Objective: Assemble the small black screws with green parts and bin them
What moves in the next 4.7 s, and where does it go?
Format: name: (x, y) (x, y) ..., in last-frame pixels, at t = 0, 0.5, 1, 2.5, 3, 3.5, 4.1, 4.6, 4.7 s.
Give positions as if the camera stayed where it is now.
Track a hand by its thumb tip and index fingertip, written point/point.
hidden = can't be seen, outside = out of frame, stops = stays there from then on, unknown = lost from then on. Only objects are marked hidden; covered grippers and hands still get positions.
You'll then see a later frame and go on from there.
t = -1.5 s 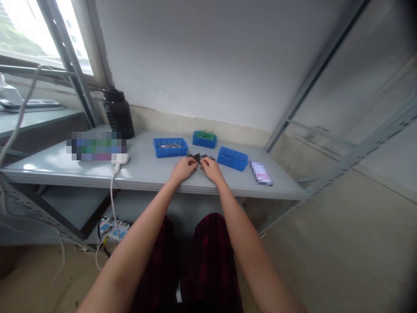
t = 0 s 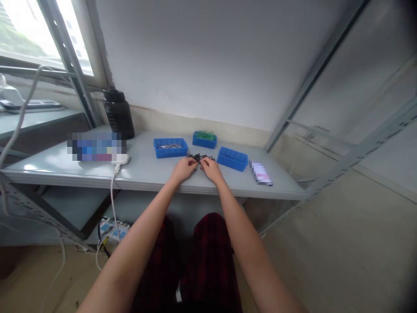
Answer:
right hand: (201, 161)/(199, 164) (201, 161)/(199, 164) (201, 161)/(199, 164) (201, 160)/(200, 164) (225, 153)/(223, 150) (199, 166)/(196, 165) stops

